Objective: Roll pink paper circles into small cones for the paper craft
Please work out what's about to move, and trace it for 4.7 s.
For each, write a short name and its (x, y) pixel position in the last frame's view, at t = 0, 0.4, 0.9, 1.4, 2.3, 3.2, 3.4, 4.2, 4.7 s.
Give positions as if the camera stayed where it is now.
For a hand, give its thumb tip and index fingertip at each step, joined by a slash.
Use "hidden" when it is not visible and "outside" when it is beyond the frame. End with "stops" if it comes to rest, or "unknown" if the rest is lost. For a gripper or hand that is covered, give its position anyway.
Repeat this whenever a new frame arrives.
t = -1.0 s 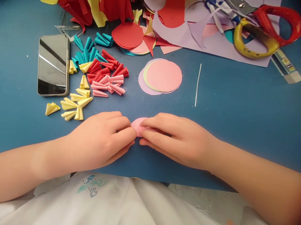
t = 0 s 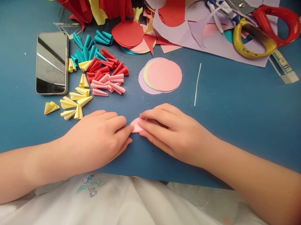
pink paper circle: (138, 125) (138, 125) (137, 124) (142, 124) (145, 125) (144, 125) (143, 126) (146, 119) (144, 122)
left hand: (130, 135)/(126, 132) (130, 135)/(127, 131) (131, 136)/(132, 132) (130, 136)/(129, 133) (127, 137)/(132, 132) (121, 139)/(125, 134) (124, 136)/(121, 136) (133, 122)/(141, 121) (137, 122)/(131, 124)
right hand: (143, 129)/(139, 130) (143, 128)/(139, 130) (142, 128)/(141, 128) (143, 131)/(143, 136) (163, 122)/(180, 141) (143, 128)/(146, 120) (145, 127)/(148, 125) (157, 117)/(144, 114) (151, 124)/(148, 121)

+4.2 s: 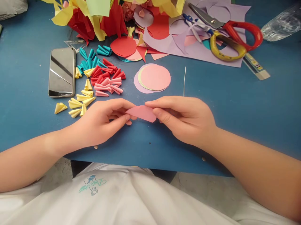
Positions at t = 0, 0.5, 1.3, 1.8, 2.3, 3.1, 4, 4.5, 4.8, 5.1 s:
pink paper circle: (142, 113) (140, 116) (141, 120) (138, 123) (141, 121) (144, 124) (142, 131) stops
left hand: (131, 116)/(138, 115) (134, 116)/(130, 119) (143, 124)/(141, 104) (137, 116)/(138, 114) (137, 116)/(135, 117) (144, 118)/(131, 98) (148, 121)/(147, 113) (153, 128)/(148, 119) (146, 124)/(148, 118) (146, 123)/(147, 119)
right hand: (151, 111)/(140, 109) (146, 118)/(143, 115) (135, 128)/(153, 124) (149, 122)/(134, 123) (147, 127)/(134, 124) (145, 134)/(148, 135) (134, 127)/(146, 127) (135, 128)/(147, 127) (135, 130)/(149, 127) (137, 129)/(149, 127)

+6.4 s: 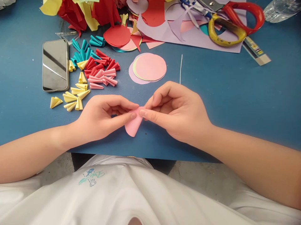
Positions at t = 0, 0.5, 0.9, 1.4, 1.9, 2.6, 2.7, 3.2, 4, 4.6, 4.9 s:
pink paper circle: (134, 122) (133, 122) (133, 124) (133, 123) (132, 120) (130, 121) (130, 121) (130, 121) (129, 121) (134, 104) (136, 103)
left hand: (143, 116)/(140, 111) (143, 114)/(138, 110) (147, 118)/(140, 113) (146, 114)/(139, 110) (135, 112)/(134, 114) (127, 111)/(130, 114) (127, 111)/(129, 113) (127, 110)/(126, 114) (125, 110)/(124, 117) (119, 108)/(130, 105) (128, 106)/(129, 106)
right hand: (131, 117)/(156, 108) (136, 109)/(153, 101) (131, 116)/(148, 105) (130, 116)/(143, 101) (136, 112)/(138, 109) (137, 108)/(133, 111) (137, 108)/(133, 111) (138, 108)/(135, 112) (134, 124)/(134, 118) (141, 109)/(137, 117) (140, 96)/(143, 105)

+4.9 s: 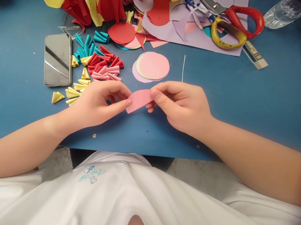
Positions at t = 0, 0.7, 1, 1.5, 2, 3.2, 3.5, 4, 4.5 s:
pink paper circle: (140, 100) (142, 102) (143, 103) (144, 100) (145, 100) (130, 105) (137, 105) (136, 108) (139, 108)
left hand: (132, 103)/(132, 103) (135, 104)/(136, 100) (145, 106)/(137, 100) (150, 116)/(140, 103) (153, 121)/(140, 108) (130, 102)/(134, 100) (143, 111)/(144, 101) (140, 105)/(145, 94) (146, 106)/(137, 102)
right hand: (145, 92)/(147, 102) (136, 107)/(146, 99) (137, 112)/(148, 91) (138, 112)/(148, 89) (135, 113)/(145, 86) (138, 115)/(142, 118) (133, 116)/(144, 93) (135, 110)/(144, 95) (136, 108)/(151, 94)

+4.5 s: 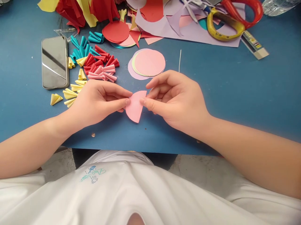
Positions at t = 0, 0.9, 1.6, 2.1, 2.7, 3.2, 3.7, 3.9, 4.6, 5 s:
pink paper circle: (135, 106) (131, 112) (130, 112) (130, 111) (132, 104) (136, 107) (136, 105) (136, 102) (133, 100) (133, 105)
left hand: (142, 103)/(133, 100) (130, 105)/(130, 106) (125, 105)/(125, 104) (124, 104)/(126, 105) (137, 116)/(135, 101) (139, 118)/(136, 91) (139, 97)/(128, 92) (147, 113)/(139, 100) (138, 105)/(135, 101) (139, 105)/(134, 99)
right hand: (132, 105)/(146, 91) (139, 100)/(136, 104) (136, 107)/(131, 106) (128, 116)/(129, 101) (137, 98)/(147, 107) (135, 104)/(143, 93) (135, 119)/(137, 89) (134, 115)/(141, 93) (129, 110)/(141, 104) (132, 113)/(144, 103)

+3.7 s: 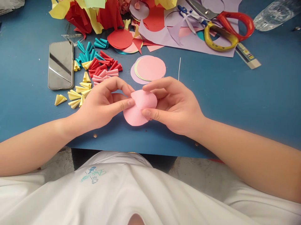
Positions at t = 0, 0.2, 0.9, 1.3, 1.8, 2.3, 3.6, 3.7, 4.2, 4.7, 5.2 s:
left hand: (142, 100)/(131, 95) (149, 116)/(141, 103) (141, 107)/(137, 104) (141, 107)/(136, 101) (142, 114)/(135, 87) (149, 110)/(136, 99) (136, 100)/(136, 96) (136, 100)/(135, 96) (141, 113)/(140, 91) (142, 115)/(139, 95) (144, 115)/(140, 95)
right hand: (138, 120)/(140, 93) (137, 117)/(144, 97) (132, 112)/(143, 106) (136, 115)/(146, 105) (131, 120)/(146, 110) (128, 123)/(156, 115) (127, 124)/(158, 118) (128, 124)/(157, 119) (129, 126)/(156, 120) (127, 125)/(160, 118) (128, 120)/(153, 113)

